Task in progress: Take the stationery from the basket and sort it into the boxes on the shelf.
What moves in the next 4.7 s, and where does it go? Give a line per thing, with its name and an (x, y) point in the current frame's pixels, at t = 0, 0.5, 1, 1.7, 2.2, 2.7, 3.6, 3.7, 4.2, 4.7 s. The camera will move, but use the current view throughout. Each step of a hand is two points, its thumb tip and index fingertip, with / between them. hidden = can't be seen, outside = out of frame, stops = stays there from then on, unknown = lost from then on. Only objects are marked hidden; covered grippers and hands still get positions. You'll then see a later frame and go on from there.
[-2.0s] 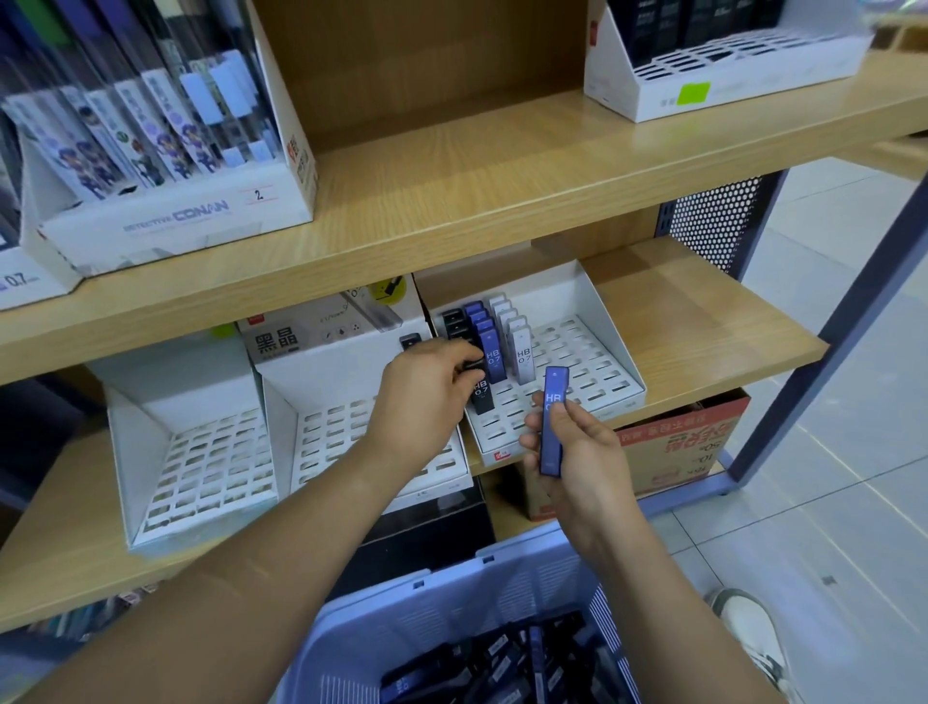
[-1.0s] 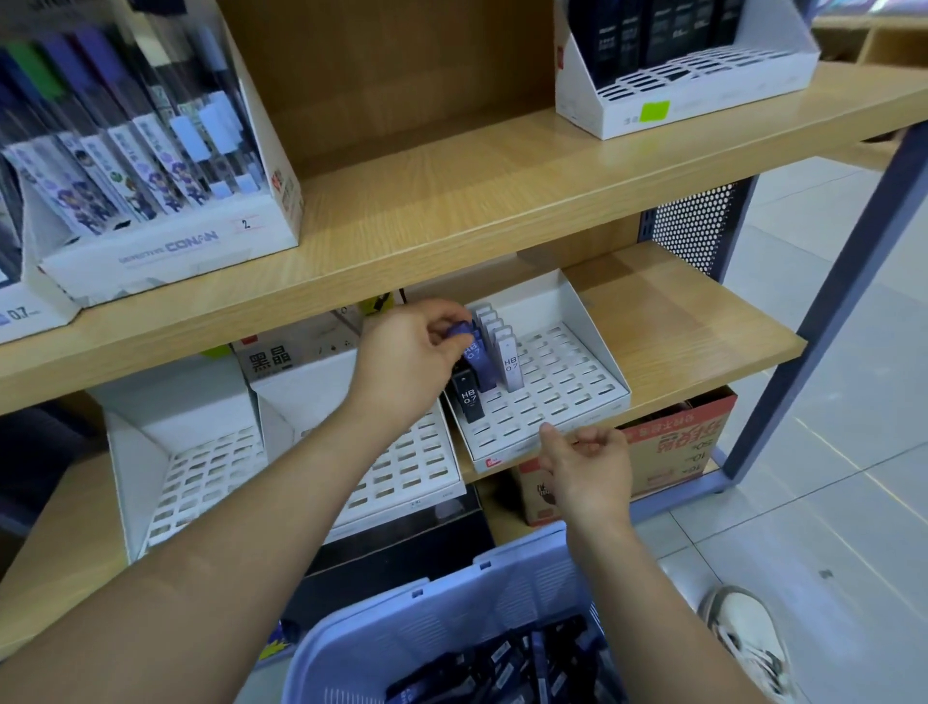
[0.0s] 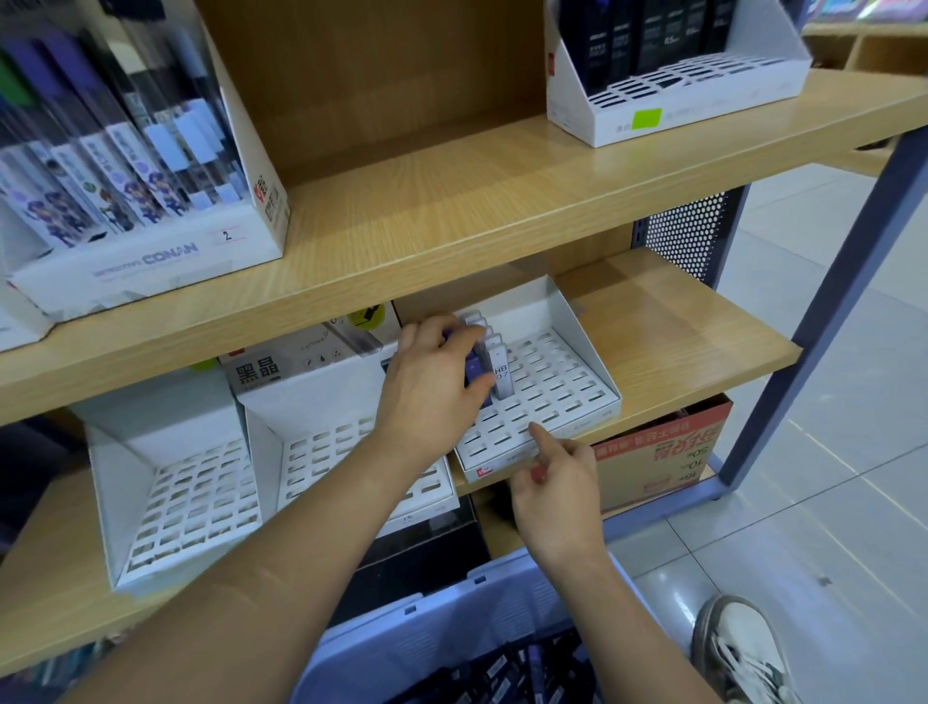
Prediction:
white HB 0.7 lead case: hidden hidden hidden hidden outside (510, 687) (397, 628) (372, 606) (340, 475) (468, 369)
black HB 0.7 lead case: hidden hidden hidden hidden hidden hidden outside outside (472, 632) (521, 547)
blue HB 0.5 lead case: hidden hidden hidden hidden hidden (538, 684) (489, 667) (480, 648) (420, 540) (537, 478)
white HB 0.7 lead case: hidden hidden hidden hidden hidden hidden (465, 578) (458, 559) (389, 477) hidden
left hand: (486, 369)/(474, 327) (477, 395)/(451, 329) outside outside outside outside (372, 639)/(403, 592) (360, 632)/(380, 565) (323, 450)/(318, 437) (454, 348)/(462, 337)
right hand: (526, 463)/(537, 414) (512, 486)/(516, 417) outside outside (543, 688)/(557, 695) (542, 638)/(518, 661) (431, 632)/(447, 631) (419, 626)/(441, 605) (359, 528)/(383, 514) (532, 410)/(525, 439)

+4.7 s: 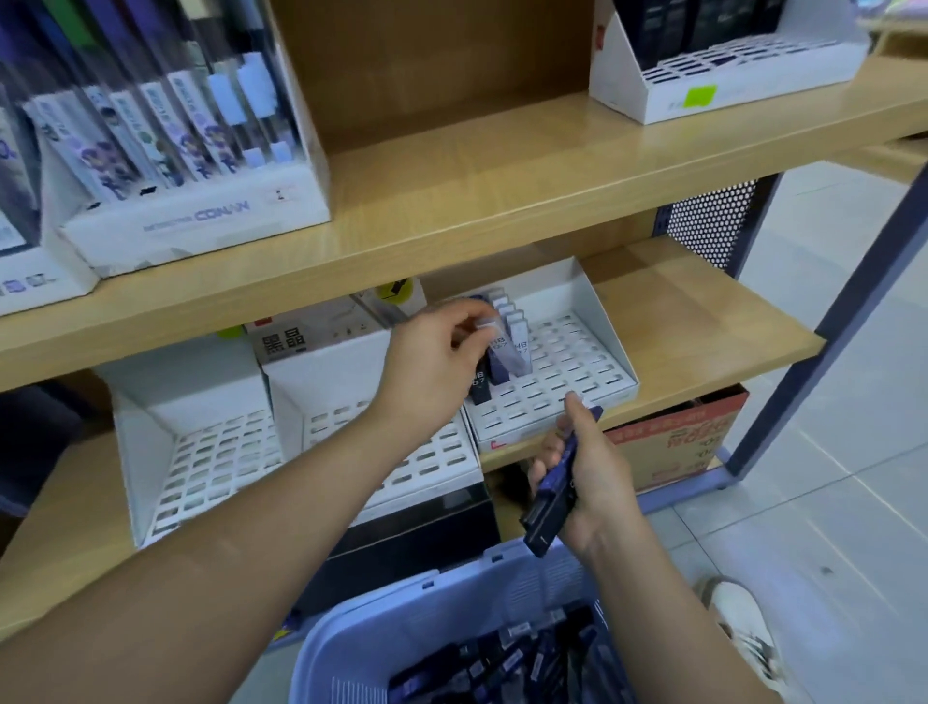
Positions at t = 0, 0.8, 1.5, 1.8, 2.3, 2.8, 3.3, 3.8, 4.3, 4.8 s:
white HB 0.7 lead case: (502, 345) (528, 360) stops
black HB 0.7 lead case: (548, 523) (576, 509) (552, 492) (497, 438) (483, 443) (478, 386) stops
blue HB 0.5 lead case: (566, 456) (588, 446) (600, 425) (565, 428) (565, 446) (596, 451) (571, 450) (567, 444) (527, 410) (452, 401)
white HB 0.7 lead case: hidden hidden hidden (552, 375) (565, 392) (626, 408) (619, 403) (612, 397) (604, 391) (550, 400)
white HB 0.7 lead case: hidden hidden hidden hidden hidden (579, 497) (567, 512) hidden hidden hidden
black HB 0.7 lead case: hidden hidden hidden hidden hidden hidden hidden hidden (568, 488) (545, 512)
left hand: (489, 324)/(496, 313) (522, 334)/(524, 330) (531, 520)/(545, 463) (504, 462)/(499, 442) (477, 422)/(489, 392) (461, 377)/(467, 351) (474, 362)/(475, 346) (572, 450)/(562, 430) (497, 414)/(498, 408) (421, 386)/(420, 374)
right hand: (562, 389)/(553, 418) (605, 383)/(575, 405) (615, 374)/(599, 398) (513, 401)/(524, 393) (526, 411)/(533, 418) (582, 413)/(589, 422) (580, 388)/(551, 413) (586, 371)/(534, 410) (563, 375)/(567, 399) (517, 402)/(515, 423)

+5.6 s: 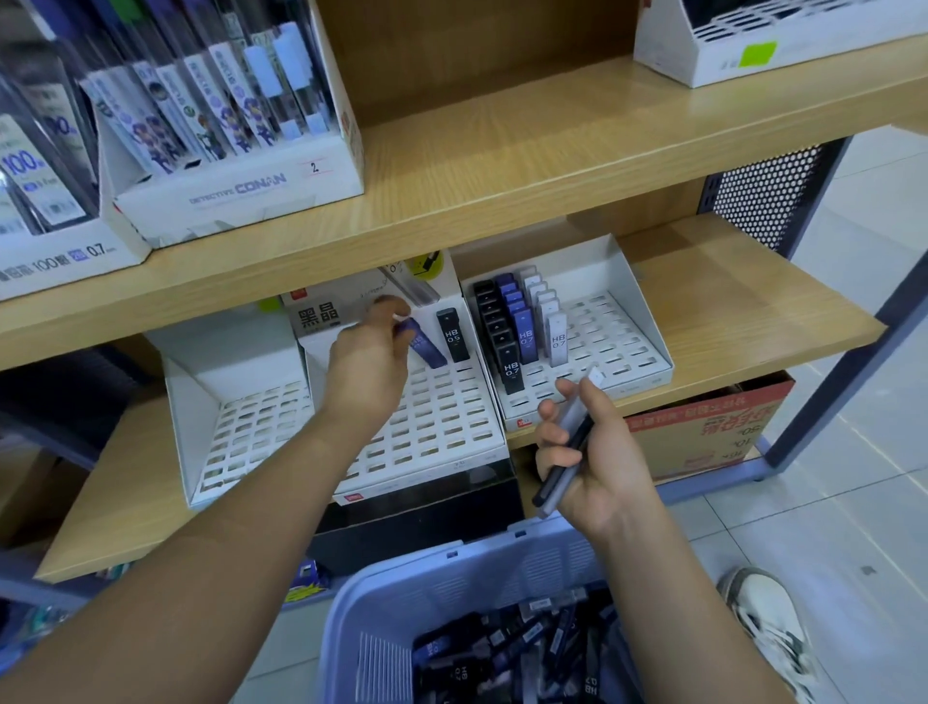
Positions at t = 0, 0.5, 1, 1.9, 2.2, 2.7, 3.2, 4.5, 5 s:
white HB 0.7 lead case: (580, 402) (556, 400) (490, 402) (544, 338) (563, 350) (563, 352) (561, 345) (561, 345) hidden
white HB 0.7 lead case: (560, 486) (548, 490) (554, 521) (584, 450) (586, 427) (606, 404) (585, 393) (463, 396) (543, 345)
black HB 0.7 lead case: (561, 464) (547, 467) (535, 500) hidden hidden (596, 435) (573, 428) (570, 495) (583, 439)
left hand: (403, 325)/(406, 315) (399, 334)/(416, 311) (477, 381)/(494, 348) (527, 314)/(530, 296) (559, 318)/(559, 297) (560, 321)/(564, 313) (563, 394)/(569, 387) (450, 371)/(449, 355) (533, 323)/(538, 311)
right hand: (571, 380)/(554, 388) (537, 388)/(526, 382) (474, 424)/(448, 417) (595, 419)/(611, 404) (601, 401)/(620, 376) (623, 389)/(615, 376) (607, 372)/(600, 354) (480, 435)/(465, 425) (608, 424)/(619, 396)

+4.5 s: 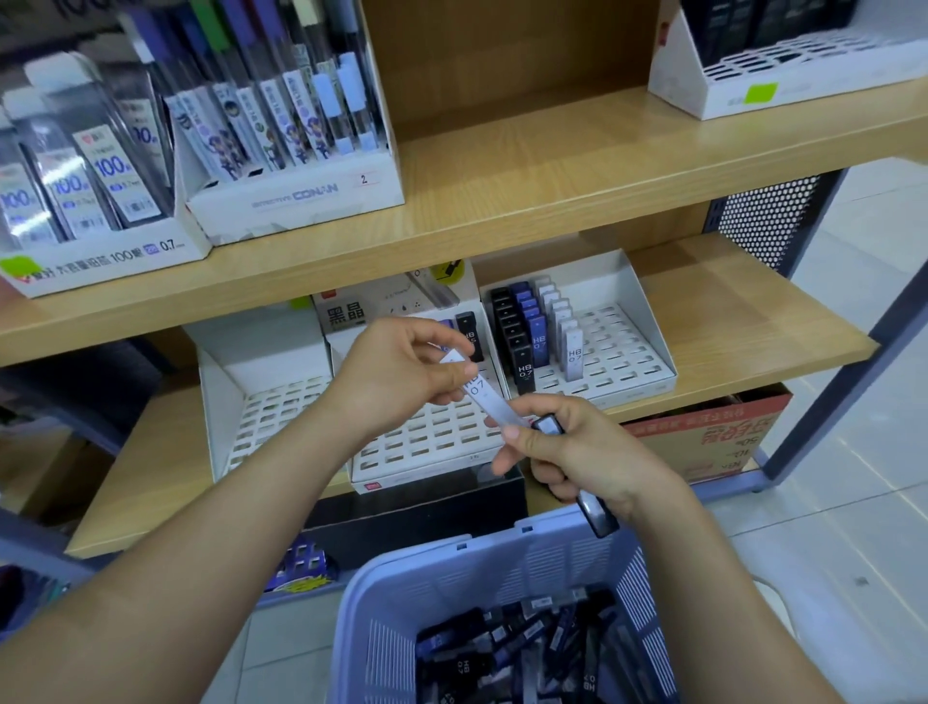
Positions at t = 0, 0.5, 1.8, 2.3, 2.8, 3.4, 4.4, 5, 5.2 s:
white HB 0.7 lead case: (483, 392) (556, 348) (578, 364) stops
black HB 0.7 lead case: (580, 486) (588, 441) (625, 404) (555, 407) (505, 384) (522, 377) (528, 382) stops
left hand: (474, 367)/(473, 353) (550, 326)/(555, 315) (584, 333)/(604, 304) (527, 347)/(533, 353) (489, 357)/(495, 340) (517, 356)/(523, 334) (457, 554)/(479, 559) outside/(485, 689) outside/(488, 683)
right hand: (499, 427)/(484, 418) (615, 425)/(625, 400) (640, 362)/(606, 357) (566, 372)/(520, 399) (566, 412)/(560, 409) (577, 437)/(575, 391) (586, 560)/(571, 565) (613, 703)/(615, 690) outside/(599, 678)

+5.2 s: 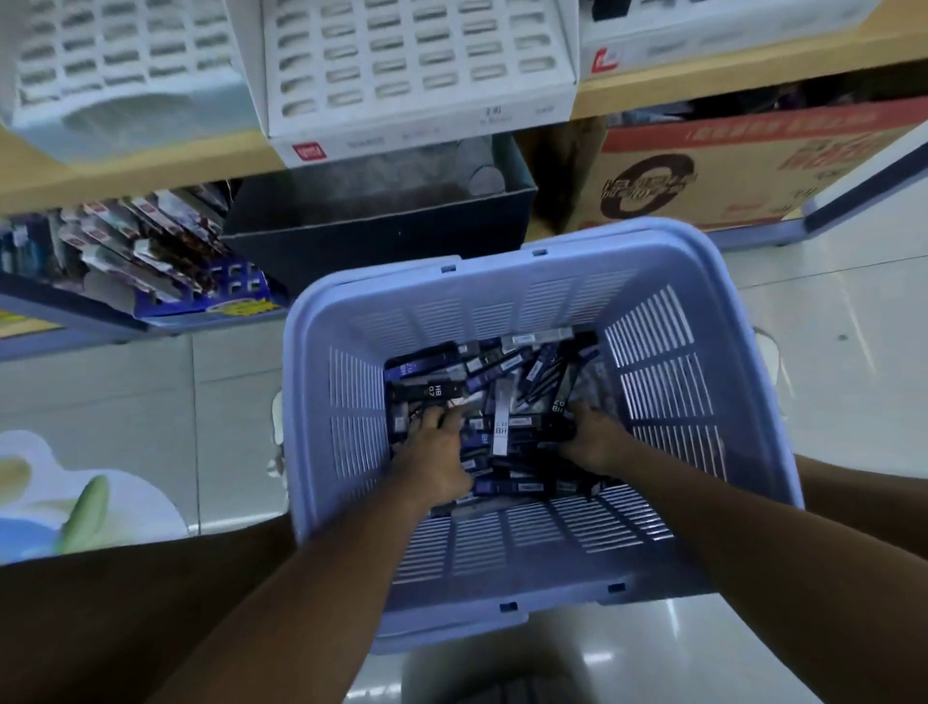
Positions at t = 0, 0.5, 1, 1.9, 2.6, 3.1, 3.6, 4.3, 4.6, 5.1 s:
white HB 0.7 lead case: hidden hidden (456, 431) (526, 365) (515, 234) outside outside outside outside outside
blue HB 0.7 lead case: hidden hidden hidden (541, 412) (817, 352) outside outside outside outside outside
long black lead cases: hidden hidden (604, 440) (580, 360) (777, 447) outside outside outside outside outside
left hand: (464, 470)/(458, 404) (460, 441)/(456, 421) (456, 411)/(471, 382) (495, 313)/(485, 306) (517, 359)/(492, 319) outside outside outside outside outside
right hand: (553, 445)/(567, 404) (544, 458)/(546, 418) (587, 423)/(573, 423) (502, 322)/(481, 366) unknown

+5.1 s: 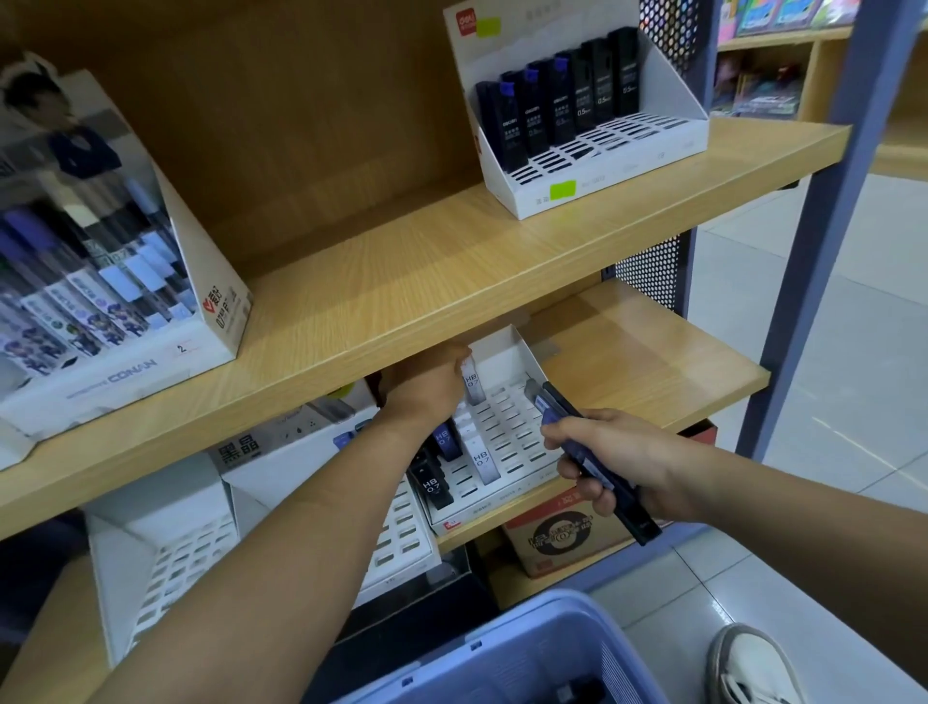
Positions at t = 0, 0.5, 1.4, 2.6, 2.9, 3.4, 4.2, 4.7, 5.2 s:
blue HB 0.7 lead case: (583, 454) (561, 453) (499, 442) (440, 440) (443, 444) (447, 437) stops
translucent grey lead case with pale cap: (541, 399) (516, 381) (566, 413) (559, 444) (559, 442) (551, 461) (340, 548) (194, 659) (150, 621)
long black lead cases: (606, 472) (594, 490) (596, 455) (584, 479) (586, 478) (584, 492) (412, 539) (247, 632) (220, 642)
left hand: (455, 360)/(468, 351) (536, 421)/(535, 387) (450, 425)/(467, 463) (426, 421)/(425, 401) (426, 421)/(434, 409) (469, 438)/(471, 381) (310, 598)/(347, 605) (168, 678)/(173, 688) (89, 597)/(95, 586)
right hand: (537, 431)/(544, 446) (515, 392)/(513, 441) (520, 412)/(529, 432) (521, 418)/(525, 452) (519, 413)/(526, 448) (508, 420)/(515, 474) (330, 443)/(316, 508) (173, 603)/(189, 618) (168, 585)/(170, 632)

